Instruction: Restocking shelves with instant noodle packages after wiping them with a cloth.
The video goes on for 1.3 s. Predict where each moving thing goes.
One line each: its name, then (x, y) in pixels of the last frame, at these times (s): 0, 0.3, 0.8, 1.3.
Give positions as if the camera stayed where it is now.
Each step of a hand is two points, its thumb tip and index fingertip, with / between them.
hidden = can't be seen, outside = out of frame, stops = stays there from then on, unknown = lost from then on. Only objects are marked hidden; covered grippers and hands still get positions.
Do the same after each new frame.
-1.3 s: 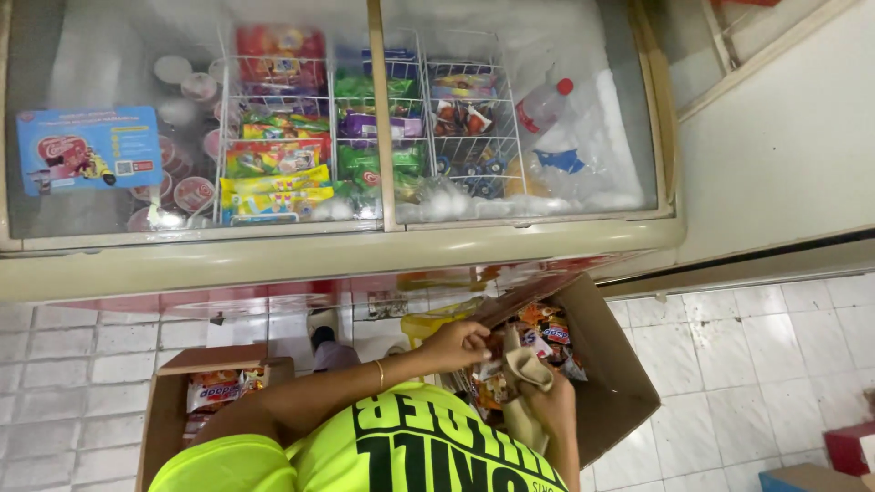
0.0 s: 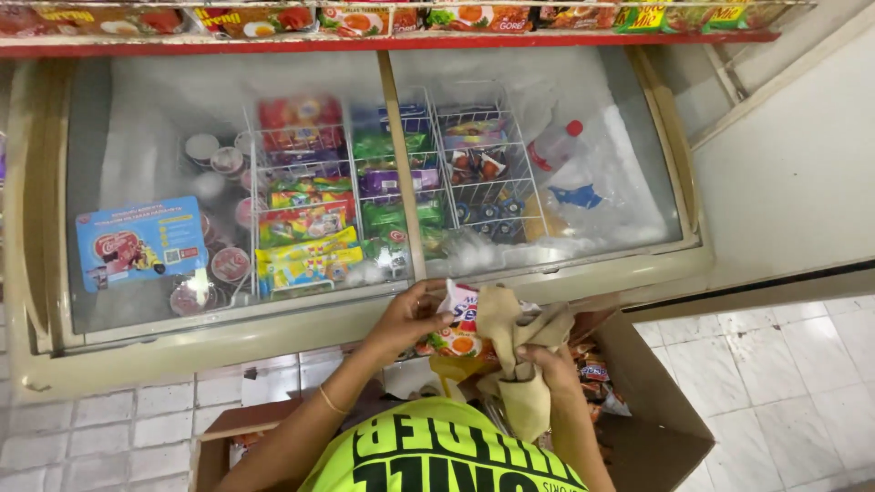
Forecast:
beige wiping cloth: (518, 353) (465, 280) (334, 206) (377, 201)
white and orange Mie Sedaap noodle packet: (459, 325) (399, 271) (334, 255) (349, 232)
left hand: (455, 322)/(449, 285) (389, 273)/(389, 260) (321, 245)/(318, 248) (327, 235)/(324, 232)
right hand: (518, 356)/(528, 324) (465, 281)/(482, 256) (336, 237)/(320, 186) (380, 209)/(388, 185)

